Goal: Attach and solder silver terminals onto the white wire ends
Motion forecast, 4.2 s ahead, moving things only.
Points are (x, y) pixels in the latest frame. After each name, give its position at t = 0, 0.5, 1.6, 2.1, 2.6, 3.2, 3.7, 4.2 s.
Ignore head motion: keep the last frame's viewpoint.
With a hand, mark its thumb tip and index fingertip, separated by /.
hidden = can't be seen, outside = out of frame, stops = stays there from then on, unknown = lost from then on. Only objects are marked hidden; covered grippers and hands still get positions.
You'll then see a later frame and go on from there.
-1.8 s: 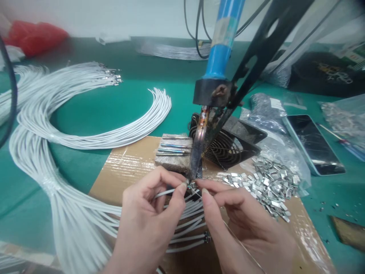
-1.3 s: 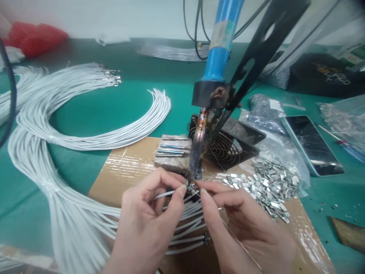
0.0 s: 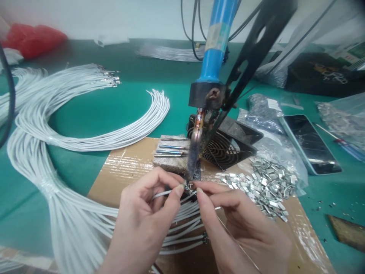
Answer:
white cable with silver terminal: hidden hidden hidden hidden hidden (173, 241) (172, 237) (173, 248)
thin solder wire: (235, 241) (239, 242) hidden hidden hidden outside outside outside
right hand: (198, 194)/(203, 210) (209, 192)/(210, 203) (325, 239)/(262, 226) (309, 237)/(253, 224) (292, 231)/(252, 229) (242, 227)/(241, 227) (202, 236)/(194, 230) (198, 245)/(192, 243)

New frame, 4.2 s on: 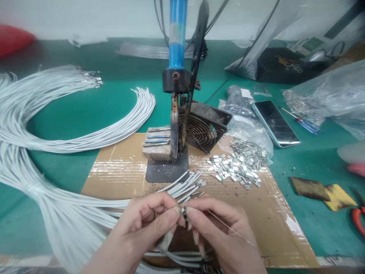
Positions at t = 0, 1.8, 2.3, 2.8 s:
white cable with silver terminal: (164, 215) hidden (149, 221) (160, 219)

